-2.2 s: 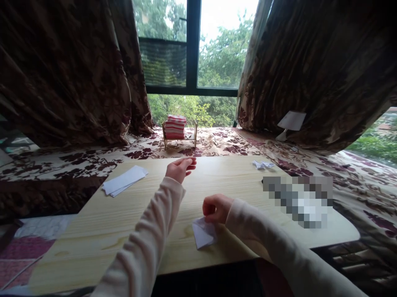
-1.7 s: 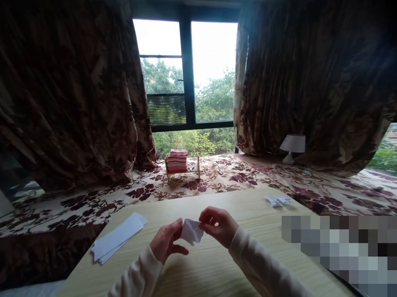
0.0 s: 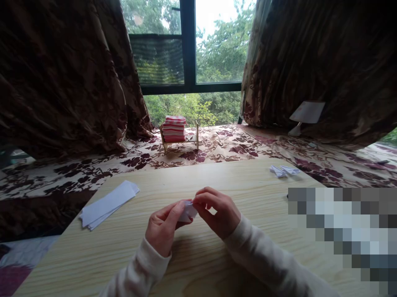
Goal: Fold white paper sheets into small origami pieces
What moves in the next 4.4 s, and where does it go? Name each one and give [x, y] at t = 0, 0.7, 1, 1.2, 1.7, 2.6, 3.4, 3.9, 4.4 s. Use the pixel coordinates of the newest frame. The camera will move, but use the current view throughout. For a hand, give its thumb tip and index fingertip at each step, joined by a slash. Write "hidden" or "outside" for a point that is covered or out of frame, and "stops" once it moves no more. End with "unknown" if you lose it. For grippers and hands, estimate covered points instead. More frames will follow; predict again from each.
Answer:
folded white origami paper: [188, 211] [193, 209] [188, 202] [189, 201] [191, 201] [193, 202] [193, 206] [193, 206] [190, 205]
right hand: [198, 205]/[193, 207] [203, 199]/[197, 197] [194, 204]/[191, 206] [191, 205]/[189, 206] [191, 202]/[193, 208] [193, 203]/[194, 209] [193, 204]/[195, 210] [193, 205]/[195, 212] [197, 203]/[199, 203]

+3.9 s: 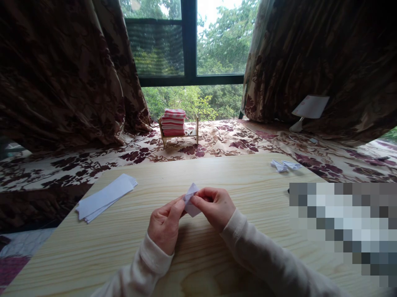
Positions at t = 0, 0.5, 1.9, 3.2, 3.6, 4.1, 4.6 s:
folded white origami paper: [192, 200] [189, 198] [193, 205] [191, 202] [190, 208] stops
left hand: [186, 199]/[192, 193] [183, 196]/[189, 194] [186, 201]/[193, 197] [188, 204]/[191, 202] [185, 203]/[190, 209] [187, 204]/[194, 211] [189, 208]/[195, 213]
right hand: [191, 198]/[194, 205] [195, 196]/[198, 197] [197, 196]/[192, 196] [196, 197]/[192, 186] [196, 197]/[193, 199] [195, 200]/[194, 201] [195, 200]/[193, 203]

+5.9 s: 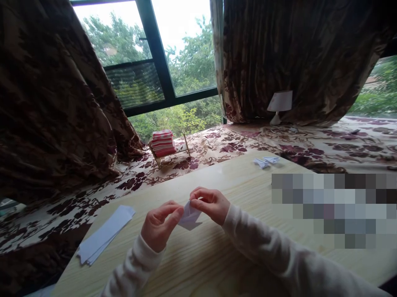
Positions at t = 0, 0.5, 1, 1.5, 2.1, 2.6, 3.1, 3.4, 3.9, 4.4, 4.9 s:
folded white origami paper: [190, 216] [189, 219] [186, 217] [191, 223] [184, 202] [186, 200] [187, 201] [184, 203] [183, 219] [188, 220] [187, 213]
left hand: [184, 210]/[189, 214] [183, 214]/[186, 220] [180, 209]/[182, 210] [185, 214]/[183, 220] [182, 212]/[182, 219] [183, 212]/[185, 219] [185, 214]/[185, 219] [185, 216]/[183, 222] [182, 212]/[186, 212] [184, 216]/[190, 214] [181, 213]/[186, 220]
right hand: [191, 202]/[192, 205] [187, 209]/[189, 211] [187, 208]/[189, 216] [188, 206]/[186, 212] [188, 202]/[191, 208] [183, 212]/[191, 218] [186, 211]/[195, 218] [189, 203]/[189, 205] [185, 211]/[189, 217] [188, 206]/[192, 214] [191, 212]/[187, 196]

